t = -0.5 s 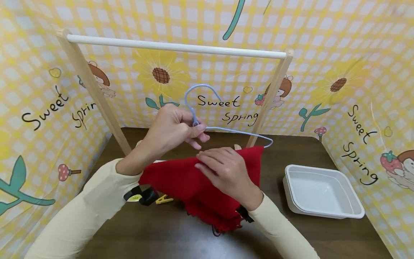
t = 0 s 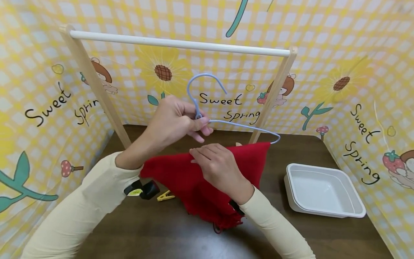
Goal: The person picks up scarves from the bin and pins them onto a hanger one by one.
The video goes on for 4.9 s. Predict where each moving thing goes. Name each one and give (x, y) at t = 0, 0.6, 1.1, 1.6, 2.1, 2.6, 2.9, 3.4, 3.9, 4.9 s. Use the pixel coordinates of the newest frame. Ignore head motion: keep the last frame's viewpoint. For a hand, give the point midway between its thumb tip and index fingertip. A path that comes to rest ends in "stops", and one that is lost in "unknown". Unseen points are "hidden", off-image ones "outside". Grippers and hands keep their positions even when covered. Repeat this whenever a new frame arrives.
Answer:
light blue wire hanger: (208, 121) (216, 124) (216, 124) (203, 113) (198, 105) (193, 105) (190, 105) (190, 102) (193, 95) (207, 103)
red fringed scarf: (206, 183) (203, 180) (201, 181) (195, 178) (192, 173) (188, 171) (188, 170) (194, 172) (192, 166) (198, 172)
left hand: (203, 124) (212, 128) (210, 129) (197, 116) (192, 108) (187, 108) (183, 109) (183, 105) (187, 98) (201, 106)
right hand: (184, 155) (190, 140) (179, 142) (228, 151) (226, 147) (217, 155) (220, 150) (227, 154) (239, 145) (159, 138)

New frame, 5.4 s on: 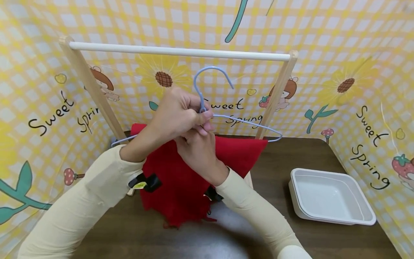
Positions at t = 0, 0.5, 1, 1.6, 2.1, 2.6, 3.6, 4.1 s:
light blue wire hanger: (212, 115) (208, 118) (196, 115) (195, 121) (193, 127) (184, 112) (175, 98) (176, 104)
red fringed scarf: (189, 177) (188, 176) (186, 175) (188, 177) (188, 175) (184, 172) (183, 161) (184, 167)
left hand: (206, 117) (202, 119) (192, 117) (190, 122) (187, 128) (178, 117) (170, 102) (171, 105)

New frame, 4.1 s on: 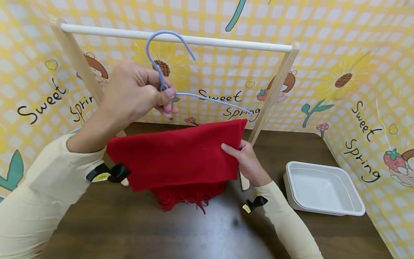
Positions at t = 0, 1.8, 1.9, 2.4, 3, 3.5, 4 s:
light blue wire hanger: (175, 94) (158, 78) (158, 78) (160, 83) (164, 86) (167, 93) (174, 98)
red fringed scarf: (181, 160) (171, 151) (171, 152) (171, 153) (175, 154) (175, 159) (178, 163)
teal clothespin: hidden hidden hidden hidden (210, 173) (211, 183) (211, 195)
left hand: (170, 95) (151, 81) (151, 80) (155, 84) (157, 90) (160, 96) (168, 100)
right hand: (216, 143) (201, 178) (203, 175) (201, 177) (205, 177) (206, 184) (206, 195)

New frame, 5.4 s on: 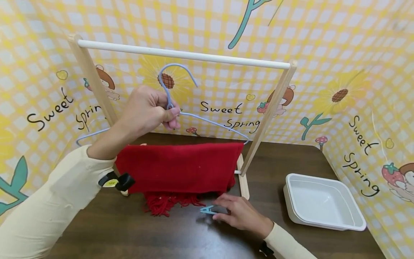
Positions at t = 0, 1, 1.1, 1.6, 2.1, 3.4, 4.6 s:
light blue wire hanger: (180, 113) (179, 109) (180, 110) (180, 112) (186, 114) (192, 118) (186, 115)
teal clothespin: (208, 210) (231, 162) (232, 157) (237, 144) (234, 142) (235, 137) (236, 144)
left hand: (175, 113) (174, 111) (175, 111) (173, 113) (179, 117) (185, 119) (180, 116)
right hand: (206, 210) (230, 159) (232, 155) (240, 139) (235, 138) (229, 141) (237, 156)

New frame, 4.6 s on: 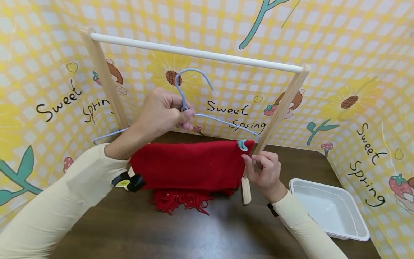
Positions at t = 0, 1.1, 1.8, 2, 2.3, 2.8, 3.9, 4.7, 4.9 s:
light blue wire hanger: (194, 114) (194, 117) (197, 119) (199, 118) (201, 120) (196, 118) (189, 105) (185, 101) (184, 101)
teal clothespin: (243, 145) (240, 141) (241, 144) (242, 144) (241, 147) (241, 145) (240, 134) stops
left hand: (188, 115) (188, 118) (190, 119) (193, 119) (194, 121) (189, 118) (183, 104) (178, 101) (178, 100)
right hand: (243, 158) (233, 142) (234, 140) (235, 139) (234, 140) (234, 142) (220, 173) (193, 196) (188, 200)

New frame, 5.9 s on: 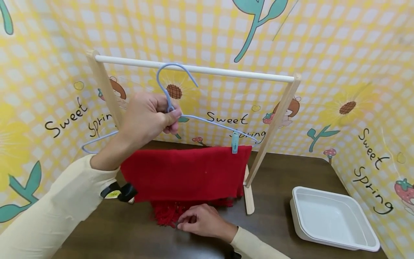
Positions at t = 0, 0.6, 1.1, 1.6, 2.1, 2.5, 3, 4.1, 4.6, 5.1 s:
light blue wire hanger: (181, 115) (183, 119) (184, 119) (183, 119) (184, 121) (183, 124) (185, 124) (185, 127) stops
teal clothespin: (235, 143) (235, 148) (235, 148) (233, 148) (233, 149) (232, 151) (234, 152) (233, 154) stops
yellow clothespin: hidden hidden hidden hidden (180, 204) (180, 208) (180, 222) (181, 219) (181, 223) (184, 224)
left hand: (175, 117) (177, 119) (178, 119) (176, 120) (176, 122) (176, 124) (178, 124) (177, 128) stops
right hand: (172, 224) (172, 220) (170, 214) (170, 205) (173, 204) (175, 211) (177, 224) (176, 220) (176, 226) (181, 226)

